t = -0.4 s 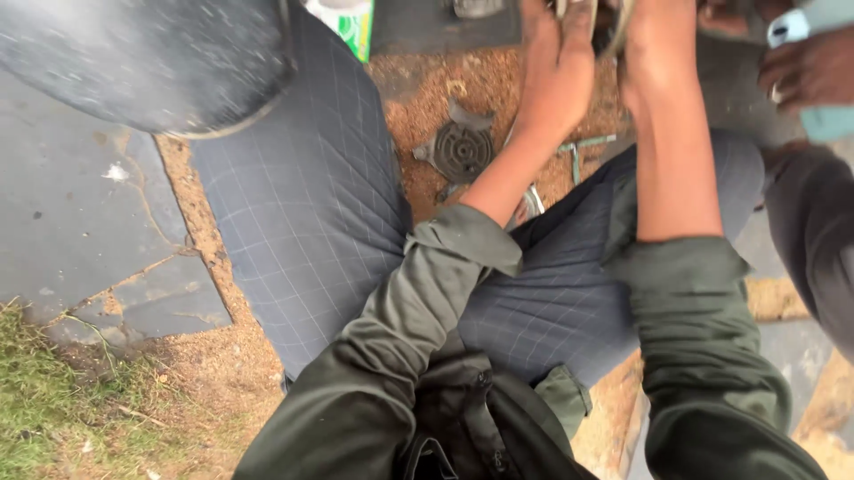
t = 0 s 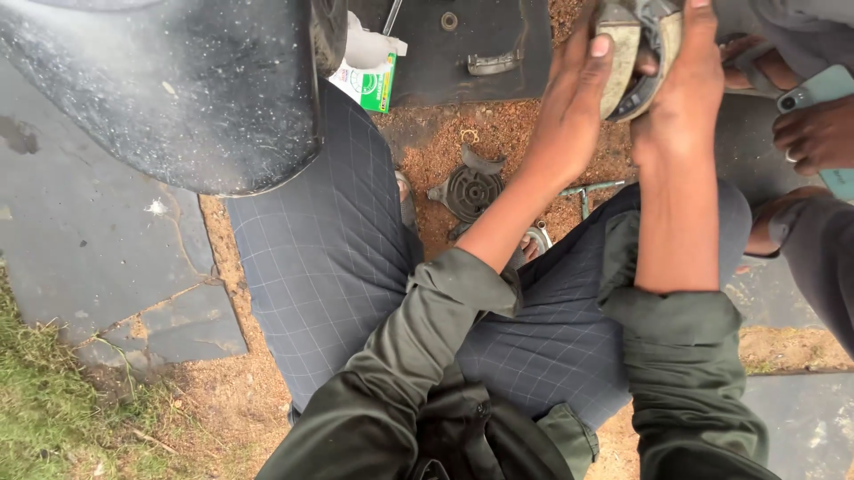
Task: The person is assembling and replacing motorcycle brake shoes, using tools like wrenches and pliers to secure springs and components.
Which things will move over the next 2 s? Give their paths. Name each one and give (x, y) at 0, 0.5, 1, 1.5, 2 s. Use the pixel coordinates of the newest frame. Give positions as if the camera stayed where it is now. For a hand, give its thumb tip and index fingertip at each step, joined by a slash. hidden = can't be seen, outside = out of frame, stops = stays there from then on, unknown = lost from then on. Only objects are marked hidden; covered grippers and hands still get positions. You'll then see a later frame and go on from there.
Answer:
pair of cream-lined brake shoes: (635, 59) (666, 66) (664, 66) (650, 56) (630, 74)
worn dark brake shoe: (480, 163) (491, 157) (496, 155) (421, 47) hidden
left hand: (600, 50)/(586, 0) (498, 179)/(492, 150) (492, 172)/(481, 159) (442, 106)/(409, 87) (451, 195)/(425, 173)
right hand: (706, 3)/(658, 26) (765, 13)/(682, 58) (759, 10)/(686, 59) outside/(684, 54) (711, 17)/(667, 32)

